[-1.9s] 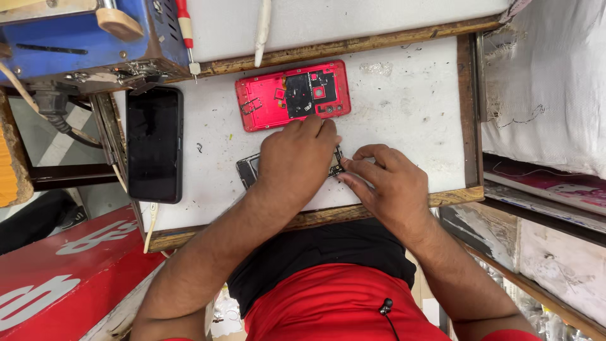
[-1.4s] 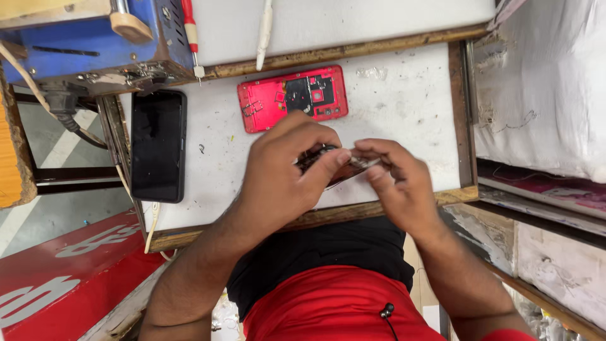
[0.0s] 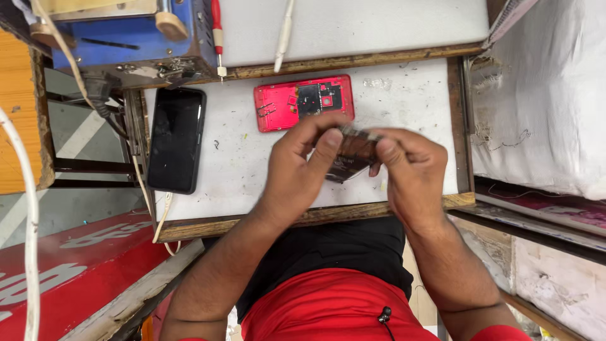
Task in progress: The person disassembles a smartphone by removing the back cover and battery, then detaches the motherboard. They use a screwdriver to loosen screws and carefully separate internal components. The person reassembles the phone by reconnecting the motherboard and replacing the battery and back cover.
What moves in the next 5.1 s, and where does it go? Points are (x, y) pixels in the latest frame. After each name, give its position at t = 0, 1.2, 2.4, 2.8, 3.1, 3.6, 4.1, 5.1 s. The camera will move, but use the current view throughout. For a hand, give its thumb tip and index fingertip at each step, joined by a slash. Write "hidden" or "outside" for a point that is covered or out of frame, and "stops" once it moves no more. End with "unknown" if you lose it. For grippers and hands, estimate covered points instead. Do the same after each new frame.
opened smartphone with exposed battery: (347, 154) (309, 170) stops
red and white screwdriver: (218, 36) (218, 36) hidden hidden hidden (244, 76) (269, 103) (313, 112)
left hand: (347, 141)/(345, 119) (308, 108)/(305, 84) (243, 27)/(239, 31) (247, 13)/(248, 22) (251, 20)/(251, 21) (267, 76)/(232, 36) (285, 101)/(264, 62) (338, 113)/(314, 74)
right hand: (385, 141)/(369, 131) (356, 167)/(354, 143) (350, 166)/(348, 138) (351, 169)/(352, 144) (352, 171)/(353, 145) (348, 166)/(349, 141) (344, 165)/(344, 140) (355, 168)/(355, 144)

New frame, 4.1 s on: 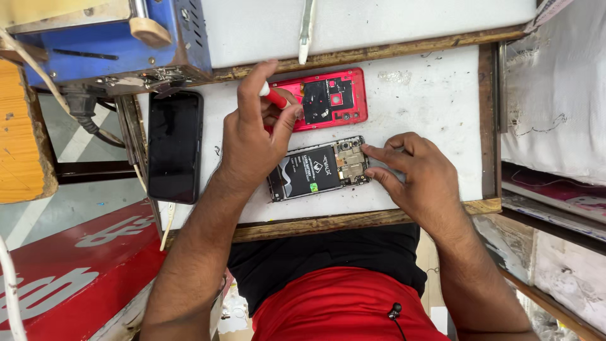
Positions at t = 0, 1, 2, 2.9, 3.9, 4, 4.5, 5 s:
red and white screwdriver: (278, 100) (336, 108) (351, 120) hidden hidden hidden hidden hidden
left hand: (297, 107)/(270, 65) (359, 116)/(331, 71) (372, 128)/(354, 87) (401, 152)/(435, 127) (399, 150)/(432, 126) (395, 148)/(430, 124) (395, 149)/(429, 124) (384, 159)/(431, 141)
right hand: (365, 175)/(365, 147) (378, 179)/(378, 151) (382, 180)/(382, 153) (385, 182)/(389, 157) (384, 182)/(387, 158) (383, 182)/(386, 157) (385, 191)/(386, 160) (383, 194)/(386, 162)

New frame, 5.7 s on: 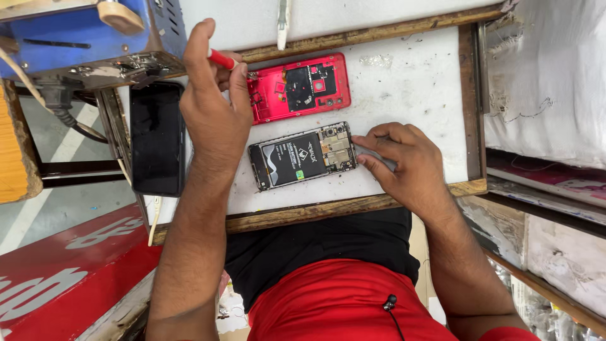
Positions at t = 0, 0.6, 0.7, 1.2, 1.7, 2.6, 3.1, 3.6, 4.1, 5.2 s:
red and white screwdriver: (225, 62) (309, 133) (328, 150) (348, 160) (354, 164) (384, 174) (379, 163) (375, 168) (379, 180) (225, 107)
gray metal tweezers: (377, 158) hidden hidden hidden hidden hidden hidden hidden hidden (392, 160)
left hand: (242, 61)/(207, 29) (325, 139)/(297, 103) (344, 158)/(325, 125) (359, 169)/(351, 143) (364, 169)/(357, 149) (391, 198)/(414, 184) (379, 172)/(407, 163) (387, 177)/(409, 177) (393, 199)/(424, 193) (245, 106)/(204, 84)
right hand: (357, 159)/(356, 139) (360, 161)/(358, 138) (360, 161)/(359, 138) (363, 159)/(362, 137) (366, 161)/(365, 140) (374, 163)/(376, 149) (373, 163)/(371, 146) (375, 168)/(371, 149) (372, 169)/(371, 148) (365, 152)/(363, 141)

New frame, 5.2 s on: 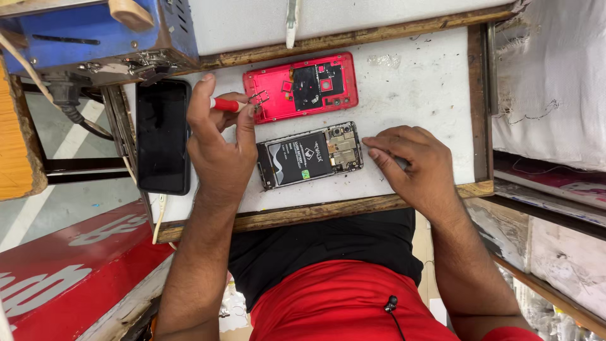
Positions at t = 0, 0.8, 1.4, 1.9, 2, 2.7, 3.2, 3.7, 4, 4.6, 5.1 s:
red and white screwdriver: (229, 105) (259, 119) (325, 118) (328, 123) (334, 128) (363, 144) (355, 144) (362, 148) (363, 150) (382, 154) (383, 149)
gray metal tweezers: (398, 161) (405, 163) (405, 160) (405, 162) (405, 162) (406, 164) stops
left hand: (250, 104)/(209, 81) (284, 121)/(237, 91) (350, 125)/(315, 82) (351, 131)/(318, 92) (356, 134)/(326, 96) (375, 153)/(387, 140) (367, 147)/(355, 121) (370, 149)/(365, 129) (371, 150)/(368, 130) (378, 164)/(410, 156) (389, 158)/(417, 145)
right hand: (371, 152)/(369, 141) (379, 154)/(376, 142) (377, 153)/(377, 141) (377, 155)/(376, 143) (377, 155)/(376, 143) (381, 157)/(380, 143) (379, 154)/(378, 142) (380, 155)/(378, 143) (380, 154)/(378, 141) (388, 160)/(383, 144) (391, 160)/(386, 146)

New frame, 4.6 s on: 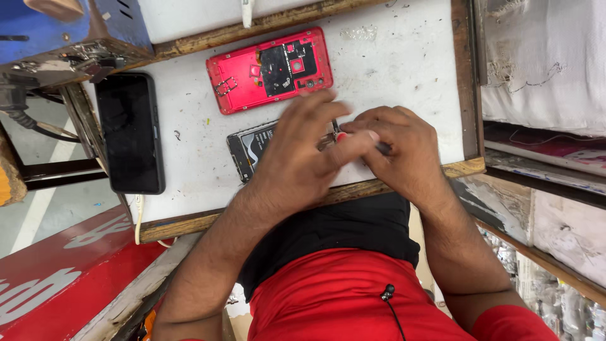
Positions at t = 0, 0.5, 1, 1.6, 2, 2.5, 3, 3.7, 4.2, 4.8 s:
red and white screwdriver: (341, 138) (342, 133) (344, 128) (184, 78) (228, 78) (255, 74) (289, 93) (288, 94) (264, 100) (269, 122)
gray metal tweezers: (382, 148) (381, 146) (382, 142) (376, 139) (373, 142) (378, 146) (381, 145) (368, 143) (369, 141) (347, 152)
left hand: (340, 149)/(365, 140) (350, 143)/(371, 127) (349, 140)/(374, 128) (210, 82)/(148, 54) (247, 86)/(203, 49) (247, 100)/(248, 56) (272, 84)/(281, 76) (277, 89)/(284, 76) (278, 96)/(272, 79) (297, 132)/(299, 110)
right hand: (359, 143)/(351, 126) (361, 143)/(354, 128) (362, 138)/(358, 122) (348, 130)/(342, 117) (348, 134)/(343, 122) (350, 137)/(346, 125) (354, 136)/(350, 125) (342, 135)/(336, 121) (343, 131)/(336, 119) (318, 138)/(314, 126)

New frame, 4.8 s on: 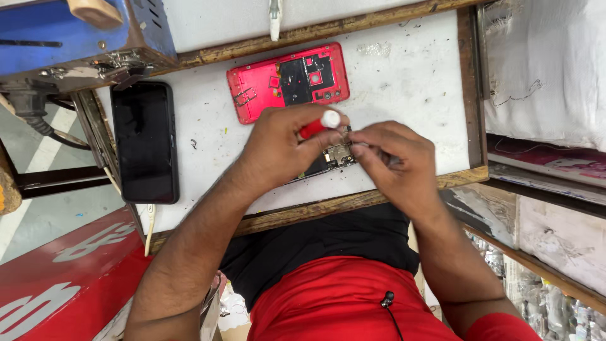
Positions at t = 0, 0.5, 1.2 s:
red and white screwdriver: (313, 128) (318, 132) (355, 160)
left hand: (342, 138)/(343, 116) (342, 144)/(325, 141) (347, 167)/(351, 152)
right hand: (356, 144)/(355, 132) (349, 143)/(351, 141) (371, 178)/(370, 166)

